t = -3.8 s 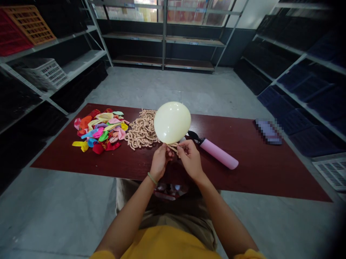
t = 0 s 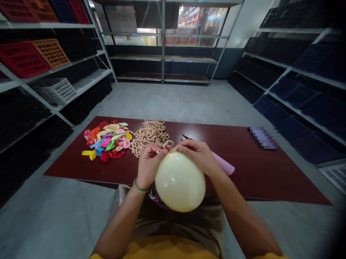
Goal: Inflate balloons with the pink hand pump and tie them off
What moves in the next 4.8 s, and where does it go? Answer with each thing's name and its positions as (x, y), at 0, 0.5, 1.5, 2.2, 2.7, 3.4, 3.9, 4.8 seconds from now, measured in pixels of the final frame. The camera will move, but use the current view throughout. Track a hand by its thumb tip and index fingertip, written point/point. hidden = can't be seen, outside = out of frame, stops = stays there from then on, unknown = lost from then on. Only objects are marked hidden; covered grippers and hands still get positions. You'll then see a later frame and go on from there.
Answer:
pale yellow balloon: (180, 182) (186, 194) (186, 194) (181, 191) (191, 215) (183, 192) (181, 188) (185, 188)
beige tying cord: (170, 146) (174, 151) (171, 148) (173, 152) (175, 153) (176, 156) (176, 152) (172, 150)
left hand: (168, 150)/(162, 153) (175, 154)/(169, 157) (172, 155)/(168, 156) (173, 153)/(167, 159) (170, 155)/(163, 158) (172, 161)/(170, 167) (171, 160)/(162, 165) (169, 152)/(163, 155)
right hand: (178, 148)/(176, 150) (176, 143)/(174, 144) (174, 151)/(174, 152) (175, 153)/(179, 154) (181, 151)/(181, 149) (178, 155)/(177, 158) (183, 147)/(181, 149) (176, 149)/(174, 149)

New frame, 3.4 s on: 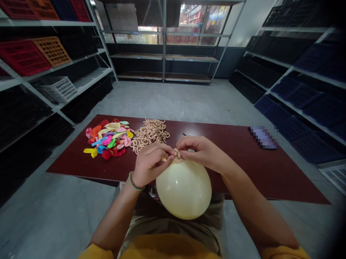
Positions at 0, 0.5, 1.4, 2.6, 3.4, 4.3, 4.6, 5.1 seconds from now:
pale yellow balloon: (183, 189) (182, 185) (186, 185) (185, 179) (184, 179) (188, 172) (186, 173) (184, 175)
beige tying cord: (177, 153) (177, 150) (173, 148) (179, 145) (176, 147) stops
left hand: (173, 159)/(171, 164) (171, 157)/(163, 162) (170, 150)/(164, 152) (173, 150)/(182, 145) (169, 148)/(173, 150) (169, 150)/(173, 150) (168, 150)/(171, 150) (167, 144)/(168, 145)
right hand: (179, 153)/(178, 155) (184, 145)/(182, 147) (177, 147)/(175, 147) (179, 142)/(179, 146) (179, 144)/(181, 148) (178, 147)/(175, 145) (173, 151)/(173, 152) (176, 148)/(173, 148)

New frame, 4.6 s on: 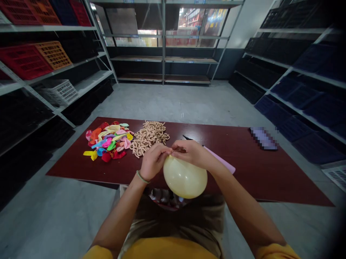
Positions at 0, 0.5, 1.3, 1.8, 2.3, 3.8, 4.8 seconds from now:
pale yellow balloon: (185, 176) (183, 178) (184, 178) (184, 179) (184, 183) (186, 172) (189, 166)
left hand: (167, 152)/(170, 152) (166, 147)/(167, 148) (170, 146)/(171, 145) (173, 148)/(173, 140) (172, 149)/(173, 149) (170, 150)/(174, 142) (172, 152)/(175, 149)
right hand: (172, 153)/(172, 154) (175, 150)/(172, 150) (173, 148)/(171, 149) (177, 141)/(176, 142) (173, 152)/(174, 153) (182, 146)/(180, 146) (176, 153)/(175, 137)

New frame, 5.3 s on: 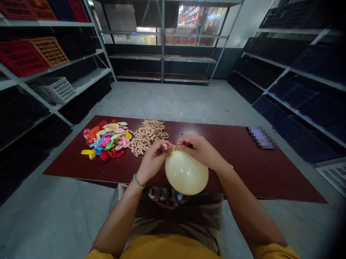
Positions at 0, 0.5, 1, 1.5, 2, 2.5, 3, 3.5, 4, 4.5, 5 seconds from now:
pale yellow balloon: (187, 172) (195, 170) (190, 167) (189, 169) (180, 145) (173, 136) (178, 136) (174, 140) (188, 161) (187, 158) (168, 128)
beige tying cord: (172, 147) (178, 150) (171, 150) (171, 151) (170, 150) (175, 155) (174, 157) (182, 159) (177, 150) (176, 146) (156, 138)
left hand: (171, 150)/(172, 148) (173, 158)/(181, 158) (171, 154)/(172, 143) (172, 155)/(170, 146) (170, 152)/(169, 139) (169, 152)/(175, 149) (168, 150)/(173, 148) (171, 157)/(182, 158) (172, 163)/(185, 162) (167, 154)/(174, 154) (154, 134)/(153, 133)
right hand: (179, 146)/(177, 149) (182, 144)/(182, 148) (182, 143)/(181, 145) (183, 143)/(181, 146) (174, 153)/(169, 153) (179, 157)/(173, 159) (179, 156)/(172, 149) (176, 144)/(176, 147) (179, 140)/(181, 143) (185, 141)/(181, 141) (195, 149)/(192, 146)

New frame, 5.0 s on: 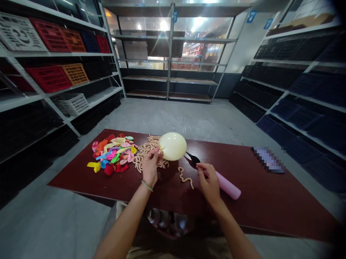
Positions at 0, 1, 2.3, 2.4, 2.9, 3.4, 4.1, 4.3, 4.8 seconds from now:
pink hand pump: (222, 182) (222, 182) (222, 182) (222, 182) (222, 182) (222, 182) (216, 177) (213, 175) (195, 190)
pink balloon: hidden hidden hidden (127, 141) (160, 159) (178, 164) (176, 164) (171, 160) (150, 152)
right hand: (199, 169)/(196, 166) (187, 171)/(183, 169) (188, 175)/(184, 171) (188, 174)/(185, 170) (170, 165)/(169, 155) (178, 166)/(175, 164) (208, 175)/(208, 163) (210, 179)/(208, 166) (193, 194)/(189, 174)

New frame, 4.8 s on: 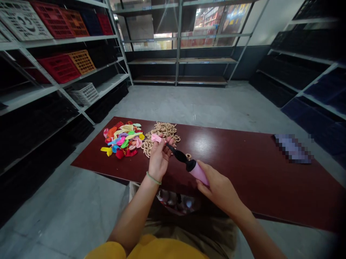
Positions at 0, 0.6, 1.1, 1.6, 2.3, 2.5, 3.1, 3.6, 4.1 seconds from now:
pink hand pump: (202, 176) (184, 175) (182, 193) (182, 195) (183, 195) (181, 191) (185, 194) (182, 195) (180, 192)
pink balloon: (156, 138) (156, 143) (136, 126) (133, 122) (132, 120) (137, 131) (143, 128) (124, 125) (142, 131)
left hand: (164, 140)/(163, 136) (159, 142)/(165, 146) (141, 134)/(145, 139) (138, 130)/(141, 135) (138, 130)/(142, 135) (147, 138)/(151, 143) (152, 139)/(156, 145) (140, 137)/(142, 142) (146, 143)/(151, 148)
right hand: (200, 179)/(196, 160) (181, 180)/(180, 162) (174, 198)/(172, 178) (175, 201)/(171, 181) (176, 202)/(172, 181) (175, 194)/(171, 177) (179, 198)/(174, 177) (179, 204)/(172, 183) (175, 198)/(169, 179)

